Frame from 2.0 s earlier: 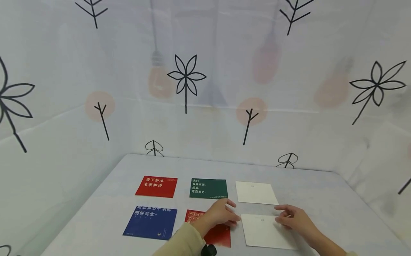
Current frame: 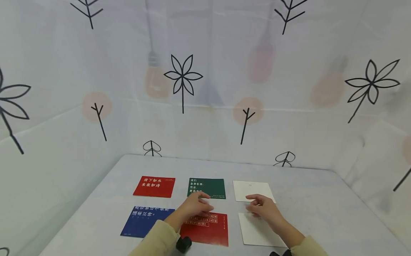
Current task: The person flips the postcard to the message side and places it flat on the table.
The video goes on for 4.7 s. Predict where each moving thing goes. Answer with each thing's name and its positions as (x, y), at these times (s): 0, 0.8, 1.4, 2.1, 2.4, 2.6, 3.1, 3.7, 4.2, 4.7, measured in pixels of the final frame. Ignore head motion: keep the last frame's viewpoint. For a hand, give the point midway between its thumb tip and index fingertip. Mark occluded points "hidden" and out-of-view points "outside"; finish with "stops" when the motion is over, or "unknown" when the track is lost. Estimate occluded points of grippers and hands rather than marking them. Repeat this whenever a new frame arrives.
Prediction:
left hand: (217, 204) (209, 198) (203, 192) (195, 187) stops
right hand: (253, 204) (245, 197) (239, 193) (234, 190) (232, 188) (231, 187) (230, 186) (228, 187) (229, 185) (230, 183)

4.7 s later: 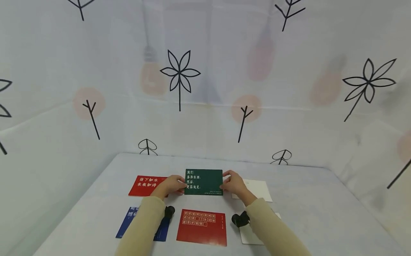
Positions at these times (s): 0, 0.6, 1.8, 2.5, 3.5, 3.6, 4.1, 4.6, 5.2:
left hand: (191, 185) (189, 178) (189, 175) (188, 175) (188, 178) (188, 179) (189, 180) (189, 184) (189, 185)

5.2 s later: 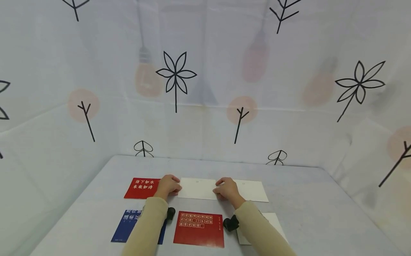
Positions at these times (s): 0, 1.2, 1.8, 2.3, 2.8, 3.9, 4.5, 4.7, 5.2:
red postcard with boxed characters and white back: (199, 228) (199, 228) (199, 228) (199, 228) (199, 228) (199, 228) (197, 219) (196, 215) (196, 213)
left hand: (186, 186) (183, 184) (184, 194) (186, 205) (184, 219) (185, 222) (182, 211) stops
right hand: (221, 189) (218, 187) (217, 195) (217, 207) (220, 221) (224, 226) (223, 217) (223, 213) (223, 212)

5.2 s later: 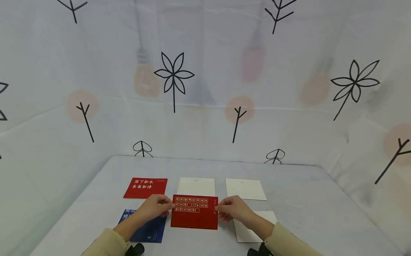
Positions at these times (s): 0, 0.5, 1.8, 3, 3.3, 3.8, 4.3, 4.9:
red postcard with boxed characters and white back: (195, 212) (195, 209) (195, 209) (194, 221) (194, 223) (194, 224) (193, 225) (190, 222)
left hand: (180, 207) (179, 205) (179, 205) (179, 215) (180, 217) (179, 219) (179, 219) (176, 211)
right hand: (221, 210) (221, 208) (222, 211) (221, 218) (222, 220) (221, 221) (221, 220) (218, 213)

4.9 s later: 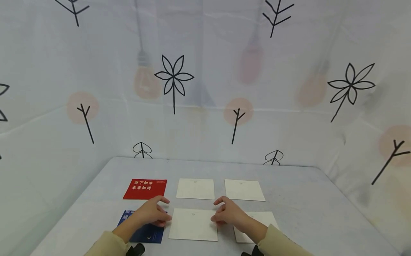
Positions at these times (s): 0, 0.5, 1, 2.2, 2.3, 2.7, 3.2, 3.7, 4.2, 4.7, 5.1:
left hand: (176, 211) (167, 206) (162, 203) (145, 192) (143, 191) (139, 190) (135, 190) stops
right hand: (218, 214) (208, 209) (201, 207) (185, 197) (183, 197) (179, 192) (177, 192) (174, 188) (169, 188) (168, 191) (166, 193)

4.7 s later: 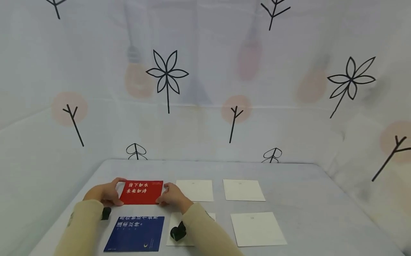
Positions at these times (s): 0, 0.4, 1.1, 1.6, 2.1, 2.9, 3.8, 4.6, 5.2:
red postcard with large calligraphy and white back: (141, 192) (141, 191) (140, 185) (140, 183) (140, 183) (141, 184) (144, 189) stops
left hand: (128, 193) (128, 191) (126, 186) (125, 187) (126, 184) (126, 185) (129, 189) stops
right hand: (164, 194) (163, 196) (167, 184) (167, 183) (167, 183) (167, 185) (169, 188) stops

